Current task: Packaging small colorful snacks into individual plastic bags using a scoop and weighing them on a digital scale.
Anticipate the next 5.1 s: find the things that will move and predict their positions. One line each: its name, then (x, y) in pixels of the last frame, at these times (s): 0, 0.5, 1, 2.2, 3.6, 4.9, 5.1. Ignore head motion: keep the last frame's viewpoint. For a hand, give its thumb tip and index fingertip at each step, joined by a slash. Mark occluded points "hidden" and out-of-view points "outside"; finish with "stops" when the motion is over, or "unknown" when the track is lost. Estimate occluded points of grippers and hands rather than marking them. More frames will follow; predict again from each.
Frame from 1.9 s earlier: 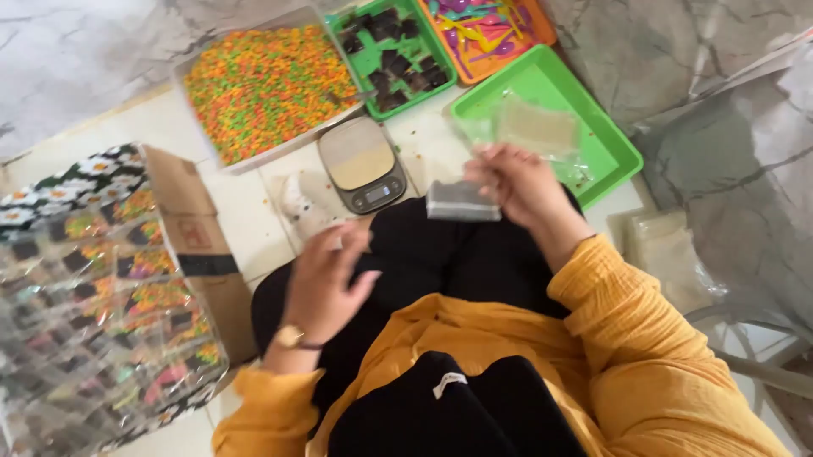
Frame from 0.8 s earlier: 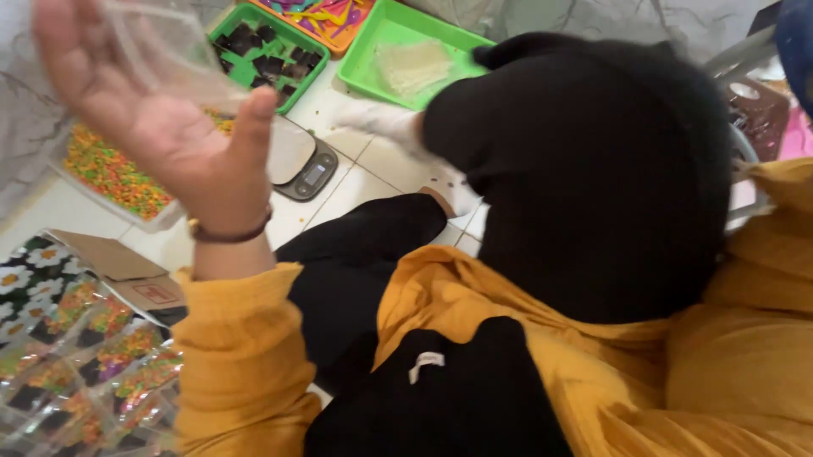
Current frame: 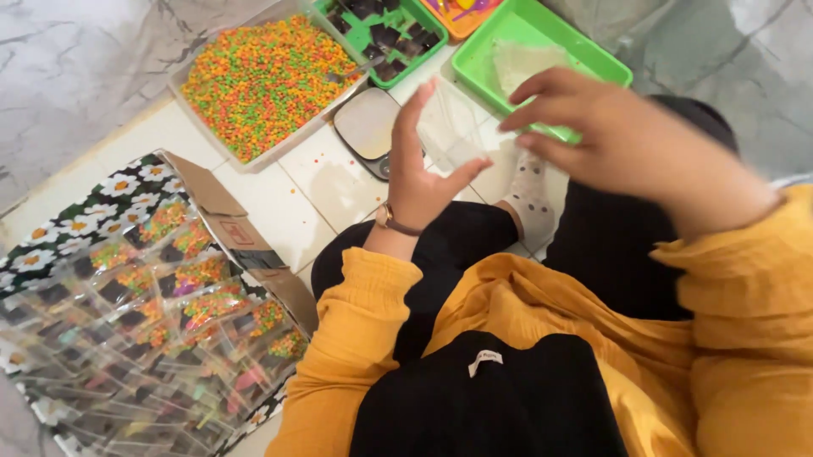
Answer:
clear plastic zip bag: (447, 127) (433, 143) (378, 117) (348, 107) (435, 128) (262, 66) (276, 72)
small yellow plastic spoon: hidden hidden hidden hidden (437, 139) (253, 67) (270, 81)
left hand: (489, 162)/(426, 90) (467, 161)/(414, 101) (403, 121)/(358, 86) (367, 114)/(319, 98) (437, 153)/(407, 98) (292, 57)/(234, 55) (308, 66)/(248, 68)
right hand: (531, 147)/(510, 131) (448, 147)/(449, 143) (504, 117)/(518, 109) outside (460, 101)/(455, 103) (359, 39)/(351, 43) (367, 50)/(360, 53)

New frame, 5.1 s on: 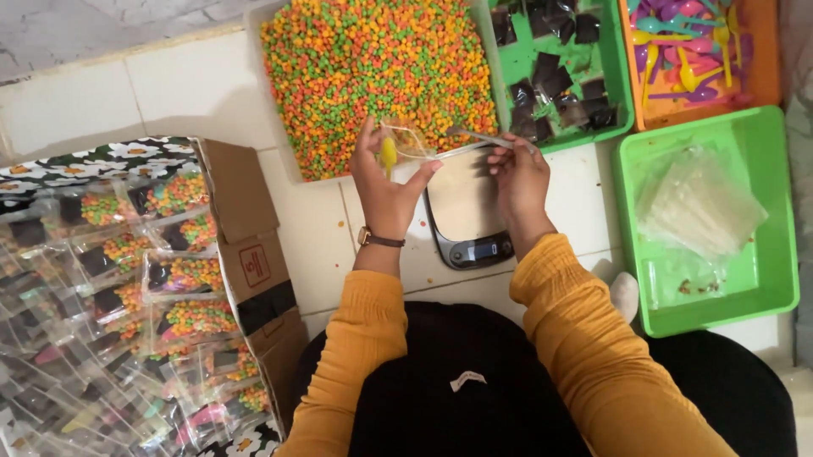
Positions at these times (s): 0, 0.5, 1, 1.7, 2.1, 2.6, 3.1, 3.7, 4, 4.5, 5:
clear plastic zip bag: (401, 146) (412, 147) (384, 151) (403, 155) (409, 155) (385, 152) (399, 156) (413, 157) (397, 157) (373, 156) (408, 157)
small yellow plastic spoon: (387, 154) (396, 155) (377, 159) (387, 163) (394, 162) (376, 158) (386, 169) (398, 168) (386, 168) (367, 164) (396, 168)
metal spoon: (480, 136) (489, 141) (492, 111) (476, 136) (462, 155) (491, 135) (468, 146) (462, 154) (458, 127) (457, 152) (472, 136)
left hand: (444, 165)/(370, 118) (436, 170)/(394, 126) (412, 150)/(368, 128) (433, 168)/(384, 134) (437, 173)/(391, 131) (424, 162)/(358, 129) (428, 166)/(374, 130) (434, 178)/(391, 139) (421, 163)/(379, 134) (415, 160)/(341, 132) (441, 169)/(390, 129)
right hand: (519, 142)/(509, 135) (538, 139)/(523, 134) (527, 139)/(519, 123) (527, 153)/(514, 140) (511, 161)/(494, 153) (530, 155)/(519, 143) (510, 155)/(497, 146) (513, 153)/(496, 146) (511, 151)/(495, 136) (490, 158)/(479, 149) (529, 154)/(514, 140)

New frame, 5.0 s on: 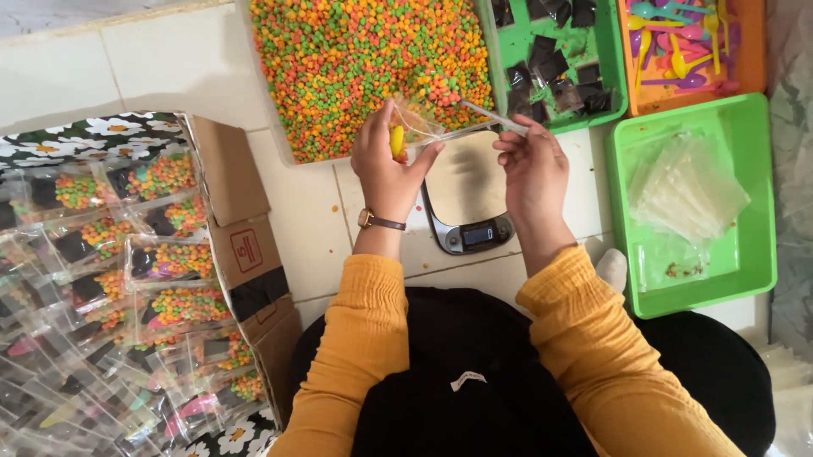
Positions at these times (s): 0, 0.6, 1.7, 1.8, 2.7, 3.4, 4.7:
clear plastic zip bag: (410, 129) (409, 126) (395, 128) (403, 130) (402, 123) (473, 241) (486, 224)
left hand: (444, 144)/(392, 98) (439, 142)/(391, 95) (430, 132)/(369, 92) (440, 138)/(381, 92) (437, 144)/(387, 90) (466, 215)/(513, 198) (352, 263)/(377, 238)
right hand: (535, 131)/(521, 116) (522, 145)/(507, 130) (524, 126)/(511, 113) (539, 124)/(525, 109) (522, 128)/(513, 113) (505, 225)/(503, 216) (533, 234)/(533, 231)

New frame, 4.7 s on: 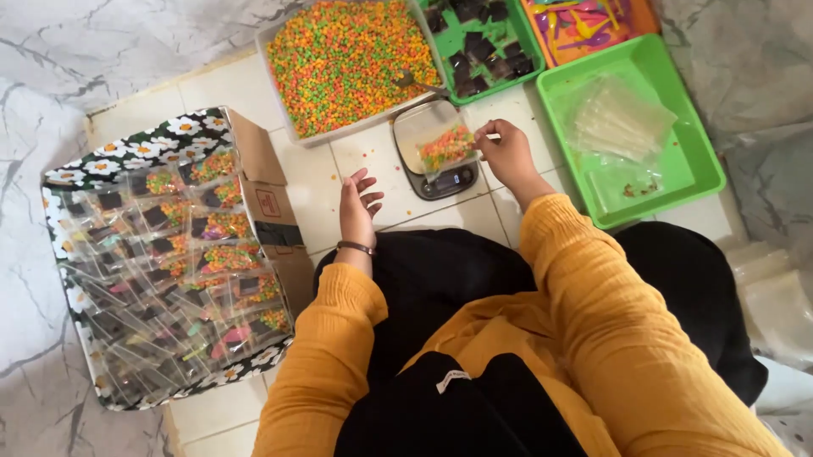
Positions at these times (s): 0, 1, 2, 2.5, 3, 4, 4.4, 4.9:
clear plastic zip bag: (446, 147) (437, 133) (446, 139) (439, 145) (424, 141) (441, 171) (450, 221) (460, 276)
small dark sachet: hidden hidden hidden hidden hidden (465, 143) (471, 207) hidden
left hand: (344, 179)/(365, 170) (337, 174)/(360, 170) (448, 196)/(404, 138) (461, 172)/(431, 115) (433, 156)/(429, 113) (461, 199)/(449, 138) (472, 253)/(465, 176) (457, 275)/(483, 239)
right hand: (476, 137)/(477, 137) (488, 126)/(490, 124) (466, 145)/(467, 144) (443, 149)/(448, 146) (541, 46)/(536, 42) (470, 162)/(465, 143) (477, 219)/(476, 218) (481, 266)/(487, 261)

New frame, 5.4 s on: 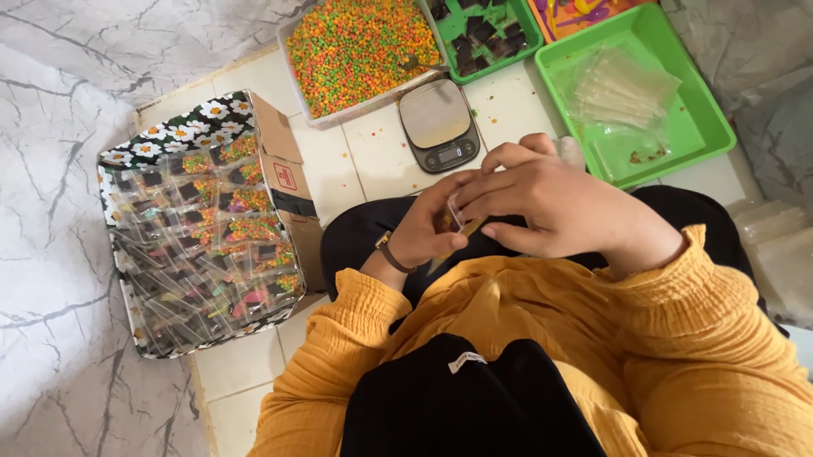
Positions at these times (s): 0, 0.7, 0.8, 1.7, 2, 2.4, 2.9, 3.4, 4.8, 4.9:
clear plastic zip bag: (457, 221) (462, 185) (461, 185) (472, 210) (471, 201) (478, 196) (475, 184) (478, 191) (235, 237) (233, 228)
small dark sachet: hidden (463, 185) (464, 186) (475, 196) (472, 185) (481, 182) (473, 169) (473, 174) hidden hidden
left hand: (460, 244)/(474, 173) (489, 194)/(447, 146) (494, 197)/(447, 146) (470, 176)/(475, 174) (457, 171)/(460, 165) (453, 171)/(450, 171) (435, 163)/(434, 157) (464, 218)/(457, 182) (250, 242)/(213, 231) (271, 239)/(251, 214)
right hand: (481, 229)/(468, 224) (475, 197)/(470, 190) (476, 189)/(471, 178) (486, 185)/(489, 182) (500, 173)/(502, 169) (507, 167)/(509, 163) (464, 234)/(466, 181) (468, 248)/(467, 168) unknown

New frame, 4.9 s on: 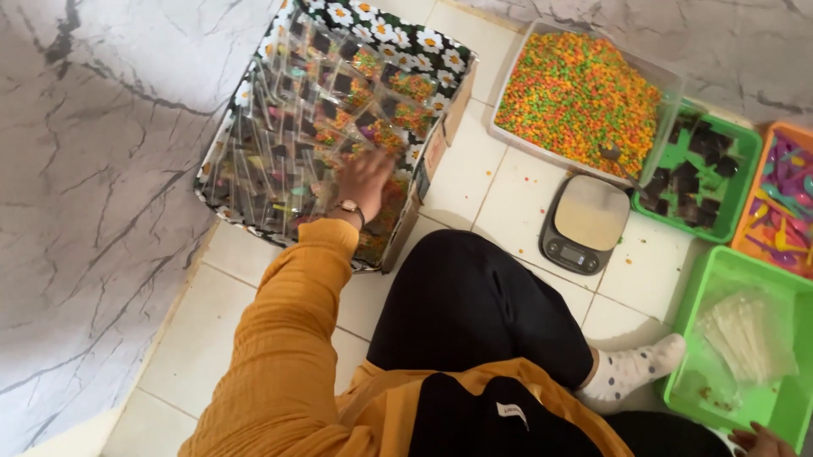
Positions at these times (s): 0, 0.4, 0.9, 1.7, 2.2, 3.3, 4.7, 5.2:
clear plastic zip bag: hidden hidden hidden outside (671, 351) (656, 376) (606, 238) (590, 226)
left hand: (385, 189)/(391, 158) (370, 172)/(362, 159) (516, 241)/(518, 237) (531, 244)/(530, 238) (712, 395)/(692, 284) (611, 316)/(607, 336) (620, 250)/(610, 197) (590, 204)/(574, 189)
right hand: (783, 422)/(779, 420) (767, 421)/(757, 421) (778, 381)/outside (812, 412)/outside (673, 395)/(683, 383) (709, 432)/(714, 431) (763, 334)/(765, 321) outside

